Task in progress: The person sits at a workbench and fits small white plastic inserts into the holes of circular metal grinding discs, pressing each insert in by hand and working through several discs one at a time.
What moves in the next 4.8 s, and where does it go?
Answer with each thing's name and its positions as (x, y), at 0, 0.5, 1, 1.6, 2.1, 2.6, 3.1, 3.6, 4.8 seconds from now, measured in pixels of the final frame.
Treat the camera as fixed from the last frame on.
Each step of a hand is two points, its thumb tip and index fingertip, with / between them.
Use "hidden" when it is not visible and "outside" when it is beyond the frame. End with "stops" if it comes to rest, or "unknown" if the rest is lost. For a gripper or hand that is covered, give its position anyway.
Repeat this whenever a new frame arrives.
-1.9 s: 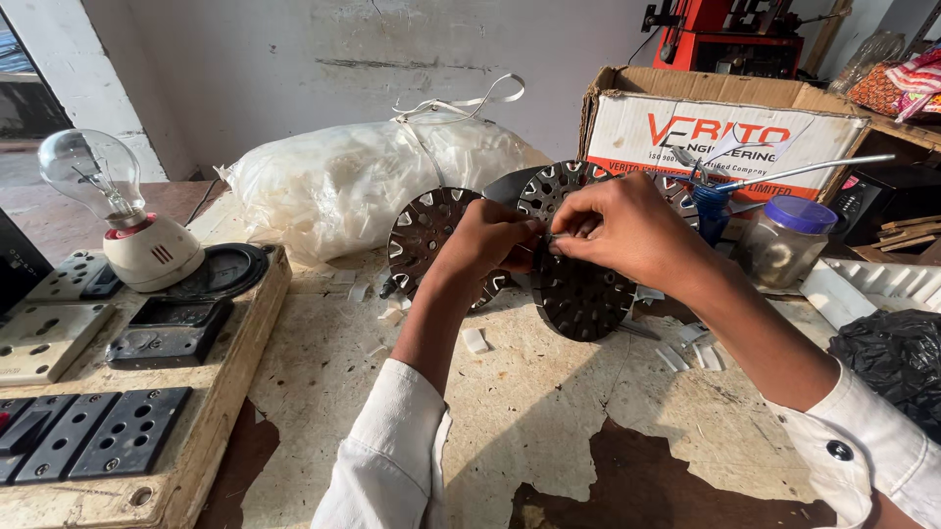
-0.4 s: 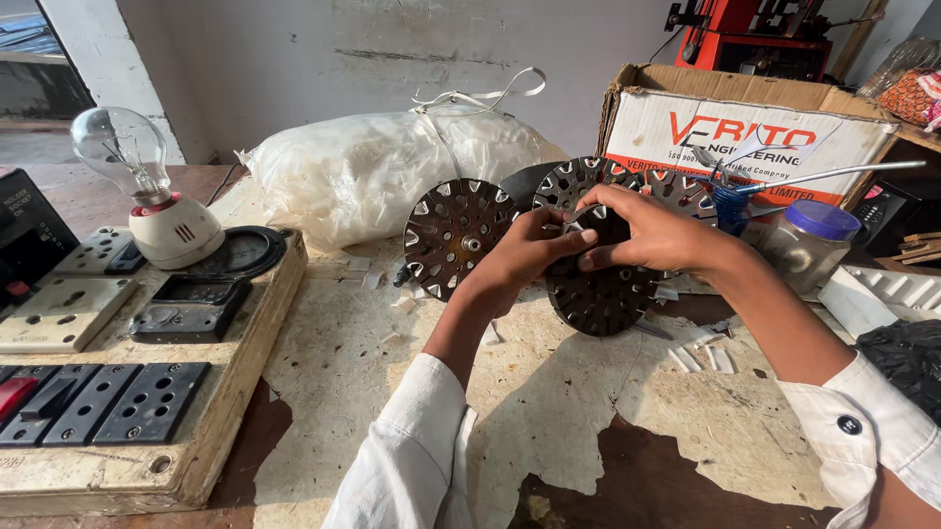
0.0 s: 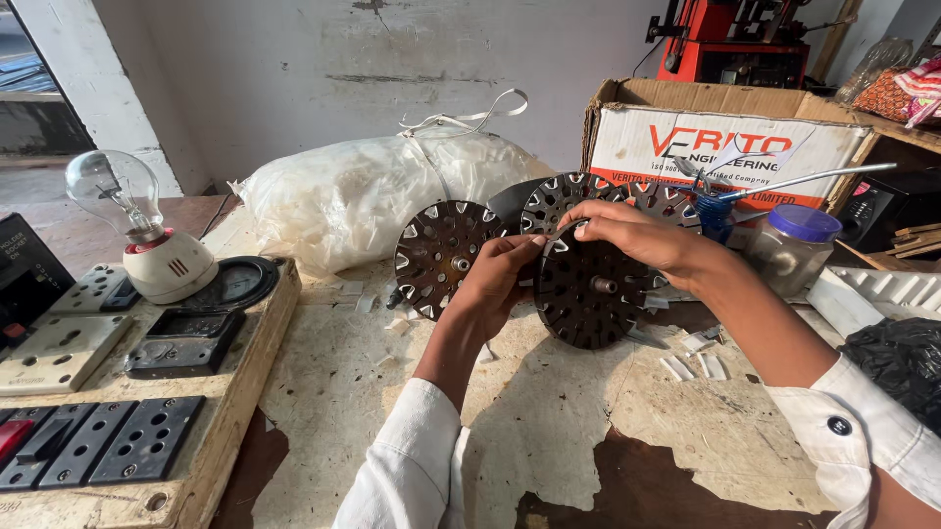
dark slotted metal disc: (594, 284) (589, 285) (589, 284) (587, 287) (585, 287) (582, 288) (581, 287) (585, 288) (575, 276)
left hand: (542, 234)/(563, 246) (539, 235)/(552, 245) (539, 238)/(553, 243) (535, 241)/(549, 247) (530, 236)/(543, 242) (538, 238)/(540, 253) (517, 219)/(535, 251) (509, 215)/(542, 253) (574, 266)/(568, 212)
right hand: (580, 236)/(559, 233) (563, 242)/(556, 239) (561, 244)/(555, 239) (553, 243)/(553, 241) (555, 239)/(552, 239) (557, 242)/(548, 236) (550, 251)/(548, 239) (551, 252)/(558, 227) (560, 237)/(582, 209)

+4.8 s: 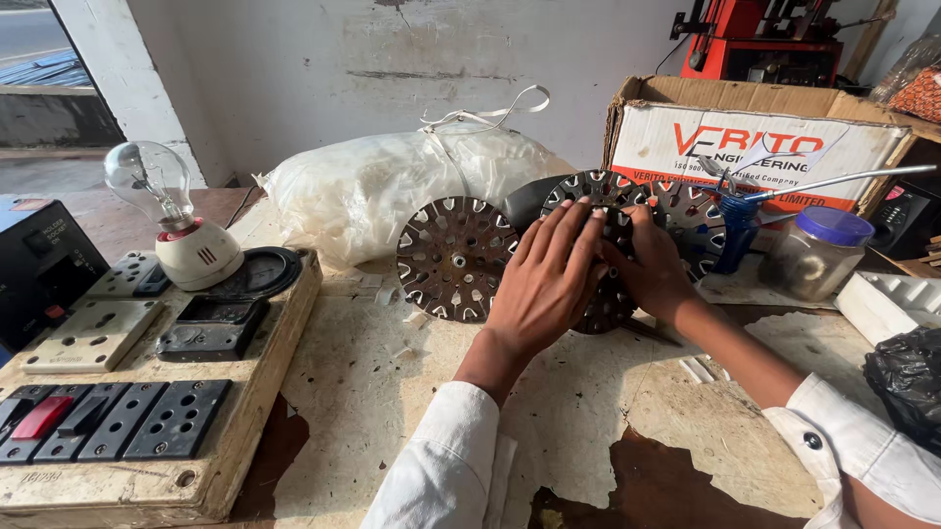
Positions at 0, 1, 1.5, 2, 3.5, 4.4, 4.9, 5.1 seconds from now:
dark slotted metal disc: (600, 273) (588, 272) (588, 271) (586, 273) (571, 281) stops
small white plastic insert: hidden hidden hidden (382, 243) (555, 231) (575, 232) (568, 241) (572, 242)
left hand: (600, 264)/(596, 208) (353, 257)/(362, 258) (371, 266)/(376, 259) (379, 233)/(384, 218) (551, 221)/(557, 218) (554, 221)/(563, 208) stops
right hand: (585, 234)/(608, 206) (586, 241)/(615, 214) (588, 242)/(615, 217) (586, 243)/(613, 216) (560, 250)/(566, 233) (570, 239)/(578, 231) (565, 242)/(577, 229) (574, 259)/(587, 210)

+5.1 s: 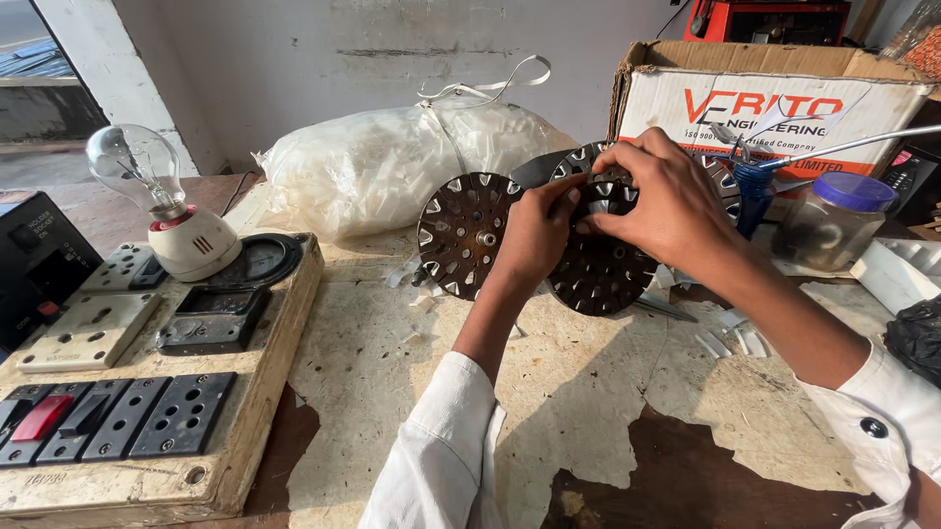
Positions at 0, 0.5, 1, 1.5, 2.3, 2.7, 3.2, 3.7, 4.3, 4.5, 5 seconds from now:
small white plastic insert: hidden hidden hidden hidden (579, 139) (608, 154) (580, 167) (577, 179) (418, 306) stops
left hand: (575, 189)/(582, 173) (365, 217)/(364, 222) (388, 258)/(382, 250) (399, 254)/(393, 249) (576, 139)/(576, 114) (590, 150)/(600, 145) (571, 173)/(573, 174) (572, 174)/(570, 171) (384, 215)/(370, 219) (382, 242)/(383, 238) (383, 250)/(390, 255)
right hand: (599, 228)/(611, 176) (594, 217)/(584, 190) (586, 216)/(582, 187) (592, 222)/(583, 195) (585, 176)/(591, 163) (615, 160)/(616, 153) (585, 200)/(585, 139) (590, 192)/(583, 163) (568, 229)/(568, 220) (582, 221)/(582, 213) (584, 221)/(589, 218)

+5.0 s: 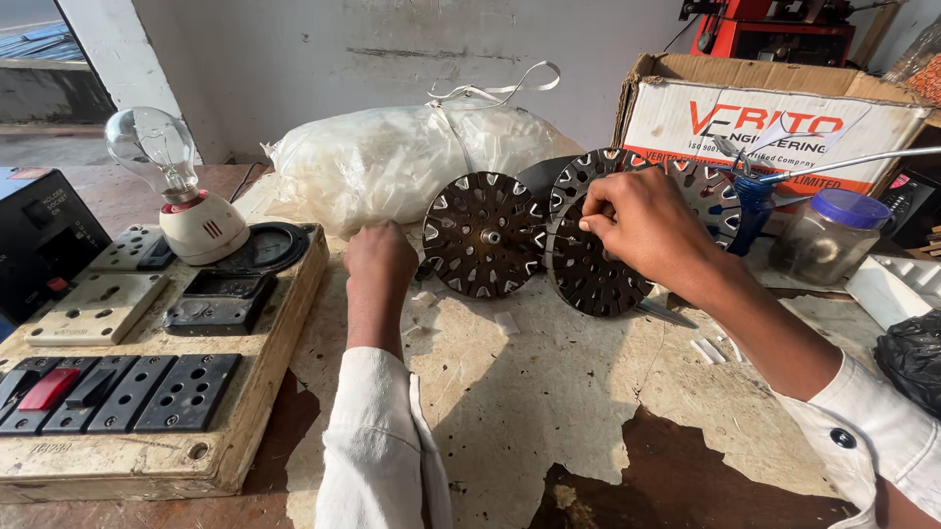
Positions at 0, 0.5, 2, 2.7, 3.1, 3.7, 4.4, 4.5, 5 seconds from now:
small white plastic insert: hidden hidden (541, 198) (581, 178) (578, 170) (578, 178) (592, 200) (596, 198) (583, 202)
left hand: (389, 243)/(396, 248) (389, 251)/(394, 246) (540, 196)/(536, 187) (573, 181)/(568, 170) (562, 165)/(567, 162) (573, 168)/(572, 167) (571, 198)/(572, 185) (561, 196)/(562, 181) (563, 203)/(562, 189)
right hand: (587, 224)/(593, 221) (576, 226)/(579, 221) (571, 234)/(579, 198) (595, 172)/(588, 165) (593, 182)/(593, 167) (589, 197)/(582, 161) (597, 198)/(594, 198) (602, 195)/(601, 188) (586, 200)/(591, 193)

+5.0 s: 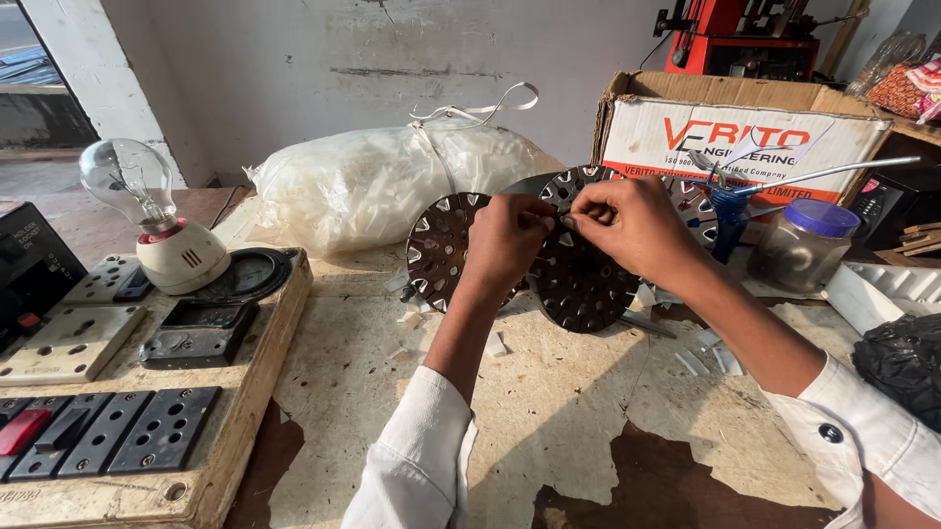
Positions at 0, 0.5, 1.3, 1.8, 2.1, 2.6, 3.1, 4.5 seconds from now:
small white plastic insert: (496, 344) (496, 344) (496, 344) (496, 344) (492, 347) (532, 205) (564, 174) (562, 179)
left hand: (548, 221)/(547, 208) (553, 225)/(553, 212) (571, 222)/(550, 229) (493, 173)/(490, 179) (408, 168)/(418, 173) (481, 157)/(491, 211) (552, 164)/(561, 178) (556, 178)/(555, 168)
right hand: (570, 218)/(575, 211) (568, 228)/(581, 226) (565, 286)/(553, 202) (551, 268)/(546, 170) (479, 364)/(480, 335) (546, 204)/(541, 195) (576, 198)/(559, 157) (575, 184)/(574, 166)

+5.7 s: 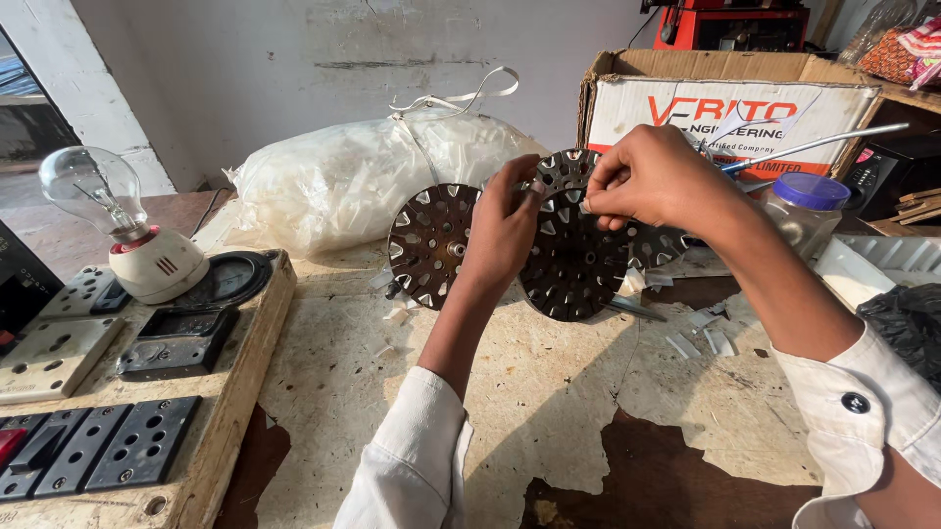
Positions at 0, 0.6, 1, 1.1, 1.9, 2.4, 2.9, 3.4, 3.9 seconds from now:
small white plastic insert: (585, 204) (585, 213) (583, 212) (578, 211) (566, 219) (560, 219) hidden hidden hidden
left hand: (540, 181)/(536, 160) (542, 200)/(552, 210) (542, 199)/(556, 206) (540, 200)/(555, 200) (568, 219)/(534, 207) (560, 218)/(527, 204) (549, 195)/(532, 195) (520, 177)/(508, 188) (520, 177)/(527, 175)
right hand: (593, 200)/(596, 203) (587, 208)/(594, 212) (581, 209)/(589, 212) (579, 212)/(593, 212) (579, 236)/(564, 202) (576, 239)/(565, 203) (578, 236)/(562, 195) (647, 282)/(656, 275) (653, 247)/(638, 257)

